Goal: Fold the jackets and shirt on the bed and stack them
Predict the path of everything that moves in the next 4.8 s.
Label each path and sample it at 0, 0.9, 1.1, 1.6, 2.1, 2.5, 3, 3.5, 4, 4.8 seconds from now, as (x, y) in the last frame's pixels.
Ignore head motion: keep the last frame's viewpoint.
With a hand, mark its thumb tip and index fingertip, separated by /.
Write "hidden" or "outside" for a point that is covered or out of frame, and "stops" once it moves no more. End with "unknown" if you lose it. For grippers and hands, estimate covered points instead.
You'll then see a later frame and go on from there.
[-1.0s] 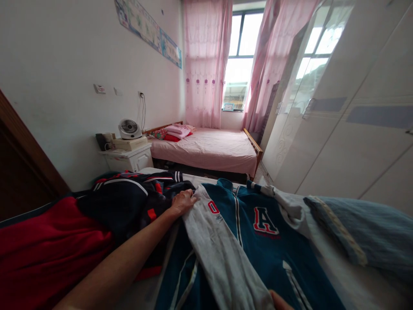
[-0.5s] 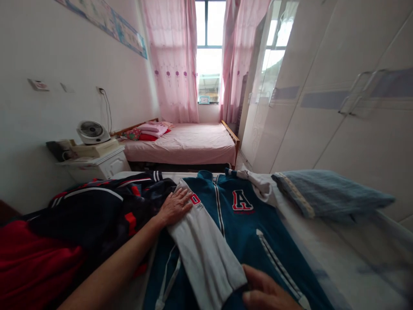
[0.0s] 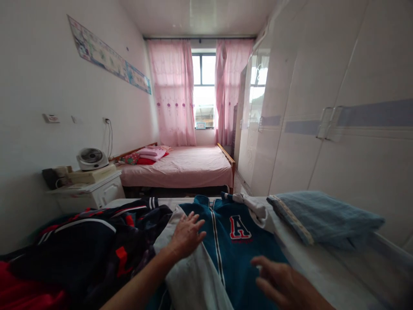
teal jacket with grey sleeves: (223, 258) (222, 257) (223, 262) (222, 249) (226, 252) (227, 287) (230, 298) (233, 287) (230, 272) (227, 269)
left hand: (204, 232)/(205, 222) (210, 226)/(213, 221) (203, 221)/(204, 217) (216, 238)/(217, 226) (223, 208)/(213, 196) (202, 309)/(206, 296) (196, 279)/(202, 271) (251, 237)/(250, 236) (257, 210)/(252, 205) (242, 205)/(240, 204)
right hand: (258, 281)/(249, 268) (245, 201)/(241, 199) (236, 261)/(229, 261) (227, 279)/(227, 277) (232, 264)/(229, 241) (247, 250)/(241, 243) (248, 247)/(244, 241) (246, 252)/(242, 241) (246, 247)/(240, 233) (250, 244)/(250, 231)

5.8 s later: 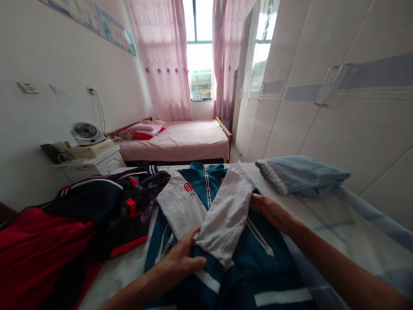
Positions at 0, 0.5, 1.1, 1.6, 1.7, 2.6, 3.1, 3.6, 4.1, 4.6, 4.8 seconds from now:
teal jacket with grey sleeves: (216, 232) (217, 235) (217, 230) (210, 219) (210, 215) stops
left hand: (207, 256)/(206, 225) (204, 250)/(208, 231) (218, 255)/(224, 237) (247, 247)/(248, 226) (244, 247)/(246, 227) (241, 246)/(244, 229) stops
right hand: (251, 197)/(242, 198) (258, 196)/(254, 187) (258, 199)/(256, 200) (228, 186)/(231, 177) stops

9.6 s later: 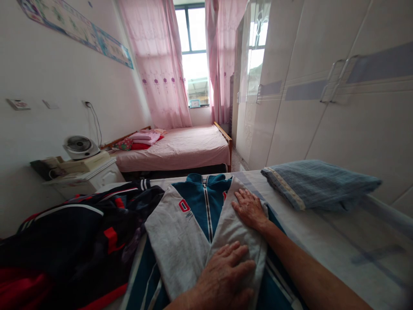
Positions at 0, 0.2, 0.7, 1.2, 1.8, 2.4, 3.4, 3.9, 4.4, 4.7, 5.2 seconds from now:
teal jacket with grey sleeves: (210, 243) (210, 243) (210, 243) (210, 243) (210, 243) (214, 239) (218, 266) (217, 286) outside stops

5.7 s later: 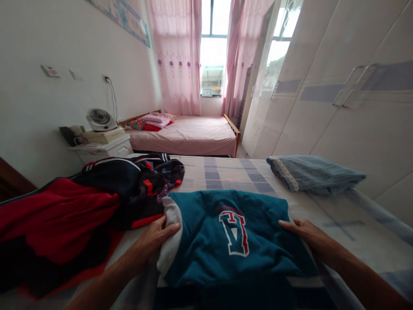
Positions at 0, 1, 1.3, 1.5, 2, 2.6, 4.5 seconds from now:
teal jacket with grey sleeves: (229, 241) (227, 207) (230, 203) (243, 203) (282, 197) (270, 198) (266, 160)
left hand: (182, 223)/(185, 217) (187, 196)/(185, 201) (193, 189)/(193, 181) (212, 183)/(209, 172) (280, 178)/(282, 174) (271, 213)/(272, 201) (244, 192)/(247, 192)
right hand: (280, 221)/(271, 220) (228, 169)/(231, 156) (216, 189)/(217, 179) (223, 199)/(219, 190) (278, 182)/(267, 182) (271, 186)/(268, 189) unknown

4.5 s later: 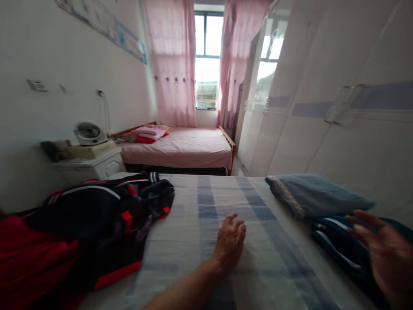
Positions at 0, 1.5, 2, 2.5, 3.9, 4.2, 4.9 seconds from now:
red and black jacket with white collar: (48, 237) outside outside (86, 269) (147, 275) outside outside
left hand: (243, 225)/(247, 223) (55, 213)/(48, 215) (162, 170)/(161, 176) (256, 296)/(258, 275) unknown

